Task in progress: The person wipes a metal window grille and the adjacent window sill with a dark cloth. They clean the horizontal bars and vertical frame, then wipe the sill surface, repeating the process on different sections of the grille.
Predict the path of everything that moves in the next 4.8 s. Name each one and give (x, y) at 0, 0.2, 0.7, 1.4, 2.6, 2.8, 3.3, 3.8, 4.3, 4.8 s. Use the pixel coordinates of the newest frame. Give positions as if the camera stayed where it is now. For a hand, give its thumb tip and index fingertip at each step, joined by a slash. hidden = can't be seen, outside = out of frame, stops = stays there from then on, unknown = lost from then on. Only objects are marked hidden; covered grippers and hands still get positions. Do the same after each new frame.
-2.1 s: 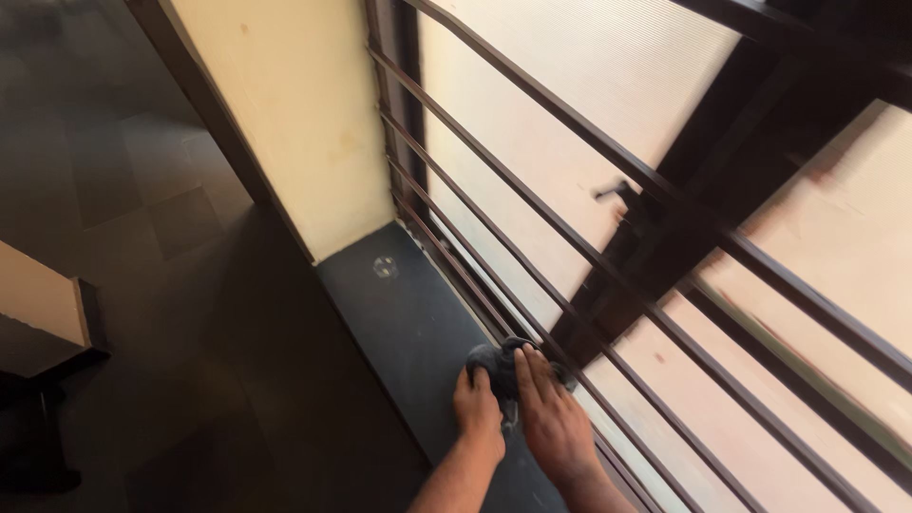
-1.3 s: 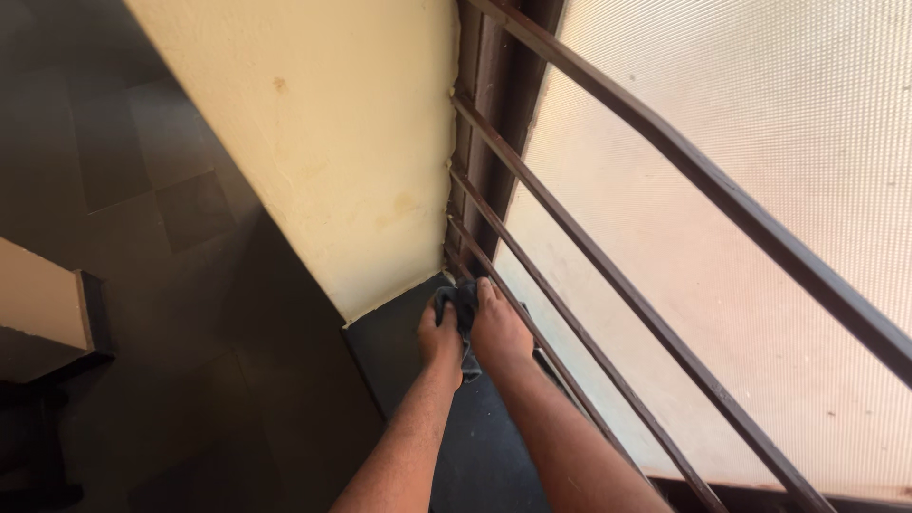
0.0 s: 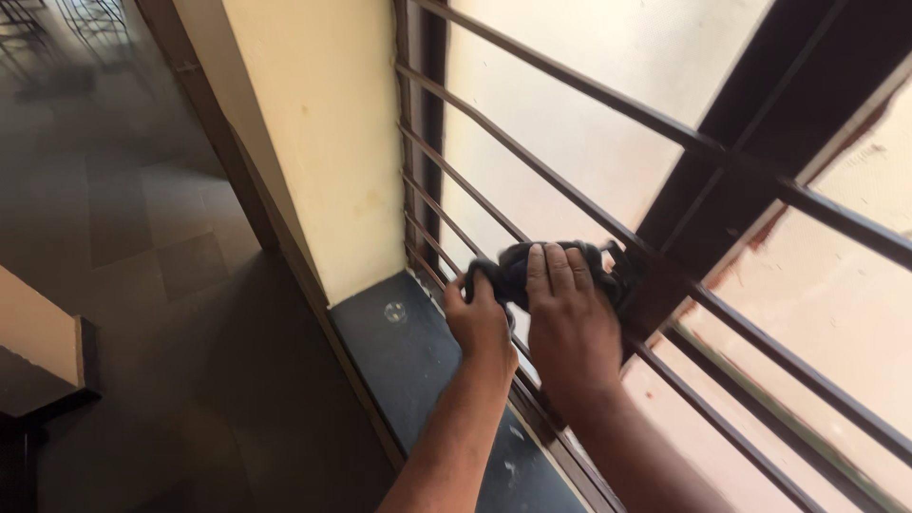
dark cloth: (522, 274) (491, 229) (417, 178) (471, 199) (438, 171) (421, 157) (435, 169) (514, 241) (578, 232) (439, 171)
left hand: (476, 266)/(477, 266) (483, 248)/(488, 260) (431, 183)/(425, 196) (504, 223)/(474, 231) (477, 204)/(437, 210) (455, 194)/(424, 200) (461, 200)/(446, 210) (546, 271)/(517, 284) (573, 294)/(525, 292) (461, 196)/(442, 211)
right hand: (541, 287)/(537, 241) (486, 240)/(509, 199) (409, 141)/(434, 141) (468, 192)/(488, 189) (446, 167)/(456, 152) (428, 144)/(437, 134) (431, 160)/(447, 152) (525, 247)/(527, 204) (519, 280)/(510, 206) (437, 159)/(458, 151)

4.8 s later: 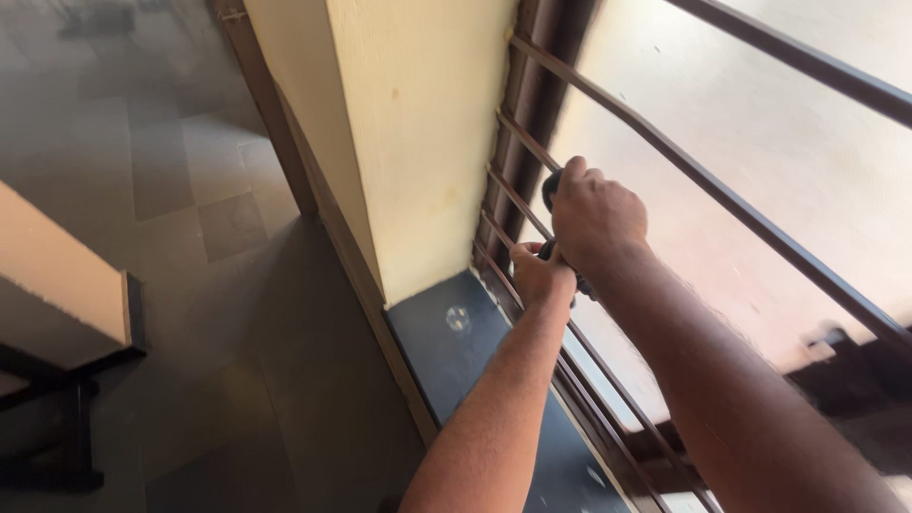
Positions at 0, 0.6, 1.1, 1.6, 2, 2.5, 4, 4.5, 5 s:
dark cloth: (553, 207) (541, 197) (579, 288) (592, 370) (554, 414) (552, 375) (547, 158) (593, 173) (621, 115)
left hand: (570, 236)/(542, 247) (536, 211)/(541, 230) (545, 295)/(555, 321) (556, 350)/(553, 339) (487, 370)/(496, 405) (499, 375)/(499, 335) (531, 176)/(515, 155) (558, 232)/(568, 190) (559, 130)/(562, 77)
right hand: (560, 199)/(585, 191) (538, 165)/(562, 154) (624, 249)/(629, 193) (651, 347)/(637, 310) (601, 430)/(603, 328) (628, 359)/(606, 363) (567, 107)/(598, 123) (596, 184)/(608, 150) (650, 80)/(656, 67)

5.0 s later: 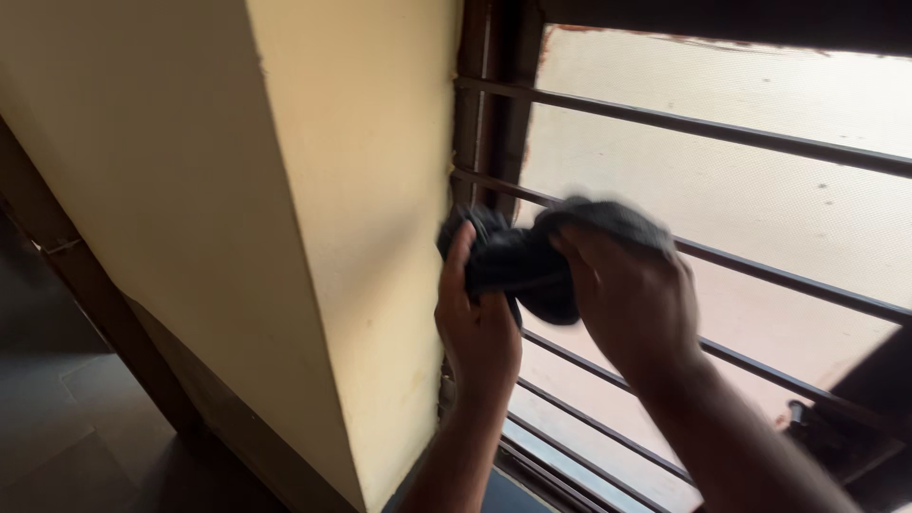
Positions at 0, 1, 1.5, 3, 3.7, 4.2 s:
dark cloth: (539, 259) (645, 253) (563, 251) (654, 331) (495, 265) (511, 237)
left hand: (485, 277)/(468, 232) (566, 279)/(562, 251) (548, 276)/(546, 260) (566, 289)/(563, 271) (471, 291)/(474, 261) (533, 276)/(517, 229)
right hand: (560, 238)/(559, 227) (654, 268)/(678, 235) (585, 232)/(594, 209) (786, 306)/(784, 288) (497, 156)/(542, 198) (532, 200)/(538, 181)

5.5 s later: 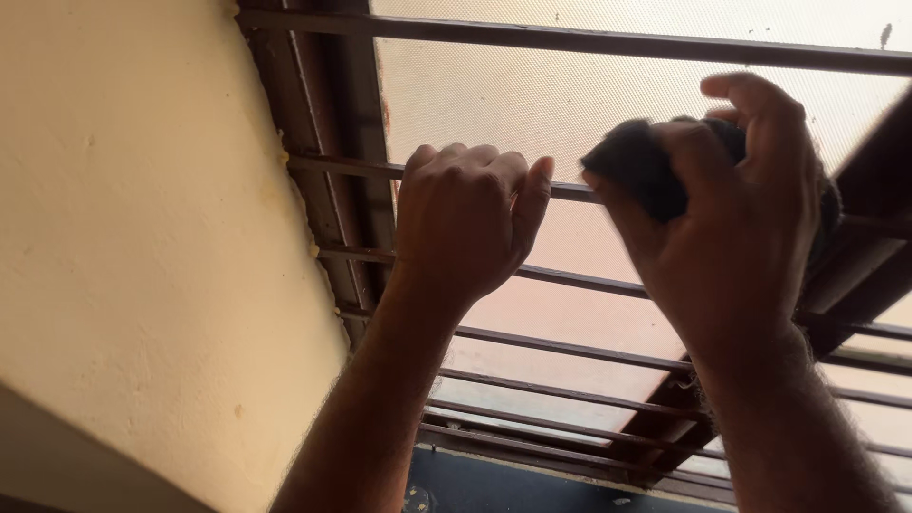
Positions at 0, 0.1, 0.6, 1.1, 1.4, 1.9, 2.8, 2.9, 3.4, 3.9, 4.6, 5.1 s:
dark cloth: (663, 168) (669, 183) (627, 155) (761, 233) (728, 162) (749, 240) (557, 57) outside outside outside (865, 56) (706, 12)
left hand: (545, 159)/(503, 212) (544, 160)/(502, 210) (514, 153)/(482, 207) (496, 149)/(460, 181) (426, 135)/(369, 187) (431, 160)/(391, 150) (494, 179)/(448, 109) (488, 165)/(451, 114) (528, 182)/(499, 151) (528, 165)/(497, 141) (511, 163)/(482, 135) (474, 168)/(449, 140)
right hand: (586, 180)/(664, 152) (618, 199)/(686, 155) (591, 143)/(653, 145) (727, 229)/(774, 186) (693, 147)/(765, 155) (740, 266)/(753, 215) outside (359, 12)/outside outside outside outside (654, 21)/outside

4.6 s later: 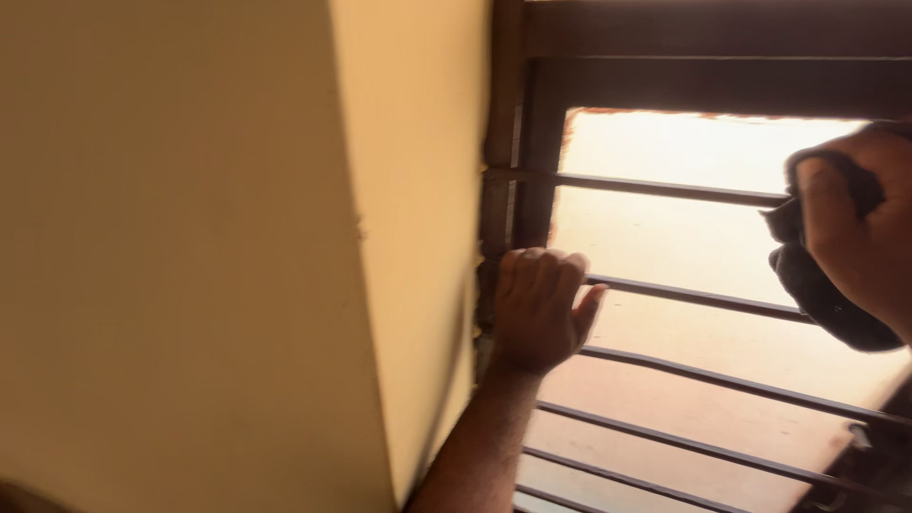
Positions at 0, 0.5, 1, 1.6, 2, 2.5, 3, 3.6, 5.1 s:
dark cloth: (826, 235) (725, 205) outside outside outside (842, 335) outside outside outside
left hand: (603, 281)/(578, 262) (581, 282)/(556, 263) (564, 274)/(545, 264) (764, 299)/(698, 325) (760, 296)/(706, 307) (749, 284)/(703, 305) (739, 285)/(696, 310) (728, 285)/(683, 296) (911, 312)/(844, 316)
right hand: (802, 164)/(789, 175) (693, 207)/(719, 187) outside outside outside (757, 351)/(795, 330) outside outside outside

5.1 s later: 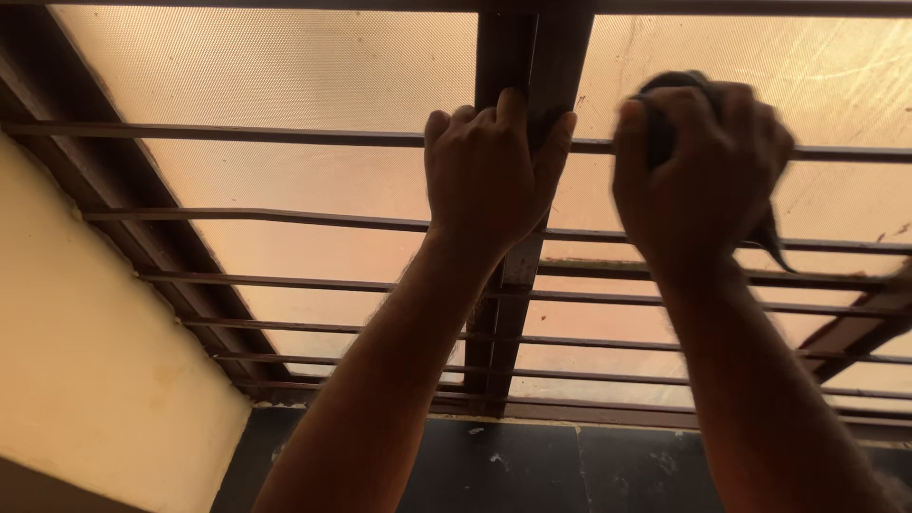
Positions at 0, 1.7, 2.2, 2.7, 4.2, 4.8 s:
dark cloth: (681, 125) (887, 167) (721, 170) (861, 182) (597, 244) outside
left hand: (571, 116)/(522, 135) (572, 143)/(518, 101) (559, 148)/(529, 127) (585, 185)/(507, 118) (547, 233)/(540, 170) (637, 257)/(611, 238)
right hand: (632, 103)/(656, 111) (873, 70)/(890, 75) (709, 192)/(729, 154) (851, 165)/(884, 146) (574, 245)/(599, 220) outside

